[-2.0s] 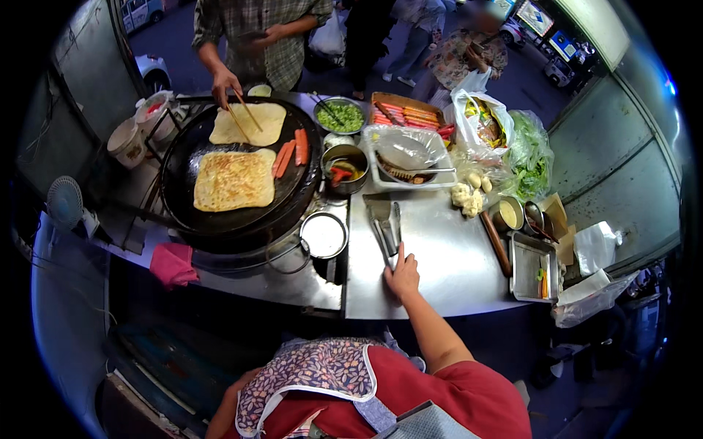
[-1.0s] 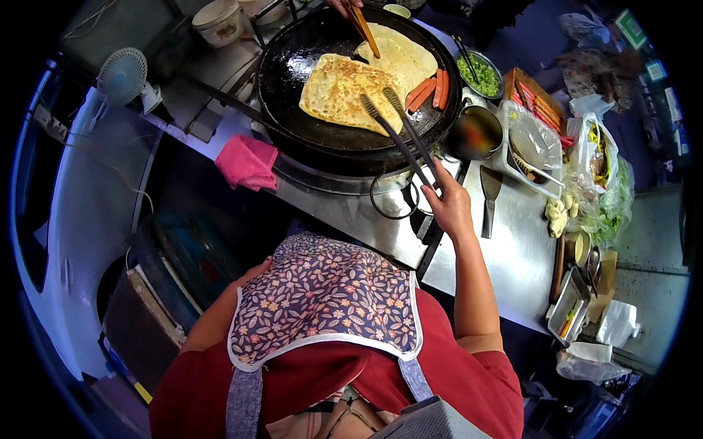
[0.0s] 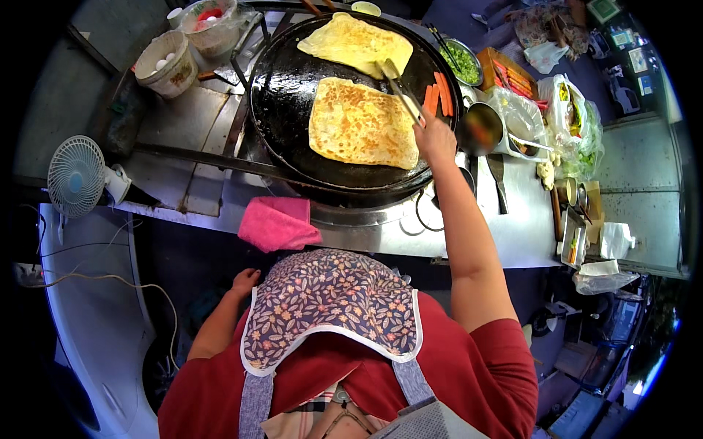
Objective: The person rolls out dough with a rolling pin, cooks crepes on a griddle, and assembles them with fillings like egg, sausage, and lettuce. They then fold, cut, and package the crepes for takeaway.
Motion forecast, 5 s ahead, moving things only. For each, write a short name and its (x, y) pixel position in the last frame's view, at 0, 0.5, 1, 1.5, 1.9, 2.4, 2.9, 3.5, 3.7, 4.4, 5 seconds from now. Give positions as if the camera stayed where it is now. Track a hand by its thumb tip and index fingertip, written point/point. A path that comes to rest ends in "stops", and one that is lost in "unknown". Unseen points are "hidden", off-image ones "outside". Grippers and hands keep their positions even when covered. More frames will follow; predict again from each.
metal tongs: (404, 97) (424, 132) (329, 132) (398, 95) (400, 95) (379, 91) (351, 98) (347, 86) (341, 90) (323, 85) (361, 58)
pale yellow crepe: (356, 44) (356, 44) (311, 61) (300, 72) (300, 72) (300, 72) (300, 72) (300, 72) (300, 72) (298, 68) (312, 62)
left hand: (259, 271)/(256, 272) (256, 287)/(252, 287) (261, 269)/(258, 270) (254, 277)/(249, 276) (263, 277)/(259, 276) (257, 278)/(253, 277) (259, 279)/(255, 279) (257, 275)/(255, 275) (258, 277)/(255, 277) (256, 282)/(253, 282) (257, 276)/(255, 278)
right hand: (415, 126)/(425, 110) (422, 114)/(416, 121) (346, 151)/(339, 153) (402, 116)/(400, 113) (401, 117)/(400, 113) (387, 117)/(389, 111) (368, 123)/(366, 114) (372, 121)/(374, 95) (370, 117)/(364, 89) (360, 113)/(350, 89) (379, 75)/(378, 70)

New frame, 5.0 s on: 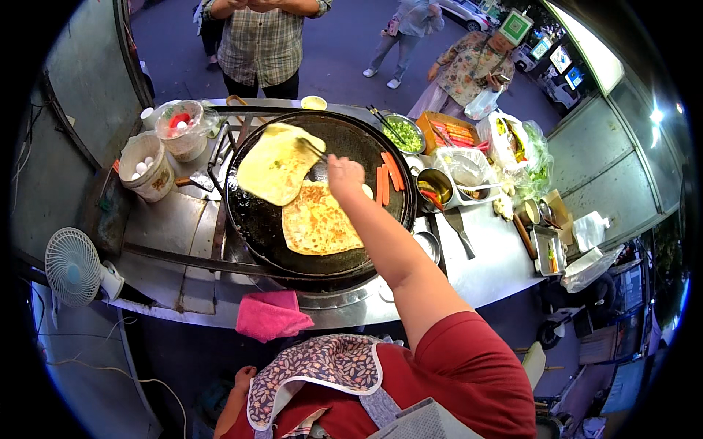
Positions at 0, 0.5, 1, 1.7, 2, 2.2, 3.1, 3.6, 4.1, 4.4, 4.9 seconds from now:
metal tongs: (321, 155) (339, 186) (420, 79) (375, 253) (400, 277) (379, 234) (406, 235) (409, 227) (380, 208) (408, 189) (433, 191)
browned square crepe: (323, 218) (323, 218) (323, 218) (323, 218) (323, 218) (339, 201) (323, 221) (319, 232) (330, 195) (383, 164) (415, 168)
pale yellow crepe: (279, 162) (313, 148) stops
round black griddle plate: (319, 192) (319, 192) (319, 192) (319, 192) (319, 192) (319, 192) (319, 192) (319, 192) (319, 192) (311, 201) (288, 202)
left hand: (259, 366)/(256, 368) (255, 352)/(253, 355) (257, 347)/(255, 350) (259, 350)/(259, 354) (256, 363)/(255, 365) (256, 361)/(253, 367) (256, 357)/(252, 357) (297, 378)/(295, 379) (232, 284)/(228, 282) (208, 175)/(202, 174) (185, 138)/(169, 137)
right hand: (338, 168)/(336, 163) (354, 213)/(359, 193) (417, 135)/(432, 115) (401, 295)/(404, 266) (423, 289)/(423, 269) (386, 254)/(386, 238) (402, 273)/(397, 243) (459, 227)/(440, 222) (408, 221)/(394, 201) (437, 232)/(435, 207) (443, 226)/(447, 208)

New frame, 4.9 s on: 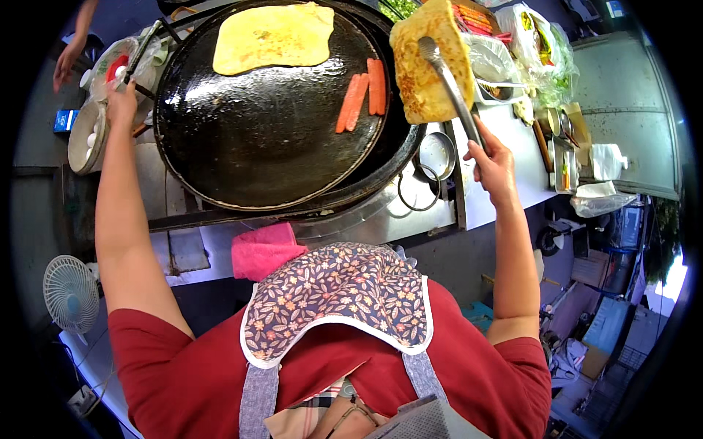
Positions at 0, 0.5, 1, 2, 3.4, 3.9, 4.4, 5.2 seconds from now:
metal tongs: (455, 93) (412, 109) (300, 86) (364, 97) (477, 169) stops
browned square crepe: (433, 64) (392, 100) (403, 92) hidden hidden hidden hidden hidden
pale yellow crepe: (274, 38) (274, 38) (274, 38) (320, 75) (311, 95) stops
round black griddle plate: (269, 105) (305, 98) stops
red oil brush: (450, 96) (450, 96) (450, 96) (450, 96) (450, 96) (461, 87) (463, 75) (269, 113)
left hand: (130, 82)/(115, 89) (172, 182)/(166, 169) (234, 217)/(228, 201) (251, 228)/(254, 218) (287, 292)/(293, 306) (293, 323)/(305, 330) (271, 291)/(284, 300) (255, 299)/(271, 306)
right hand: (467, 143)/(472, 118) (424, 131)/(428, 113) (339, 112)/(327, 84) (374, 131)/(372, 106) (467, 142)/(476, 121) (468, 75)/(465, 76) (468, 78)/(469, 75) (277, 120)/(277, 117)

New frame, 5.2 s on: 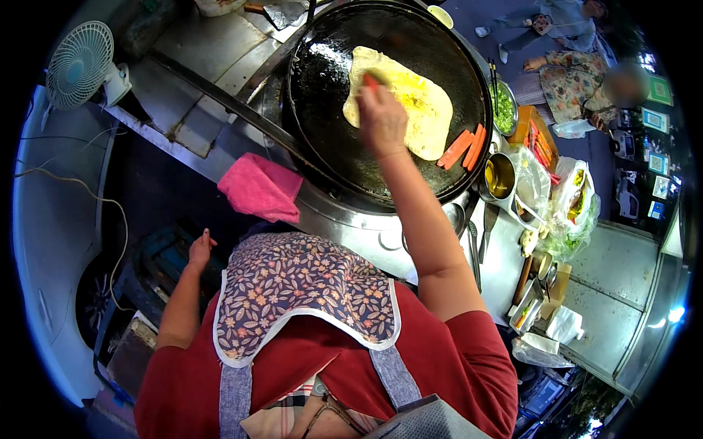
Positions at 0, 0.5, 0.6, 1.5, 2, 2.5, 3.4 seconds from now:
metal tongs: (472, 244) (472, 244) (472, 244) (472, 244) (472, 244) (455, 254) (441, 145)
red oil brush: (371, 82) (446, 113) (400, 119) (442, 123) (499, 172) (490, 180) (490, 180)
left hand: (206, 227)/(213, 245) (211, 226)/(217, 245) (217, 226)/(220, 244) (220, 238)/(228, 255) (222, 256)/(219, 264) (255, 240)/(248, 250) (210, 224)/(208, 234)
right hand: (370, 93)/(372, 91) (452, 125)/(451, 123) (401, 135)/(402, 130) (438, 145)/(441, 136) (500, 181)/(502, 176) (459, 283)/(473, 273) (442, 163)/(436, 153)

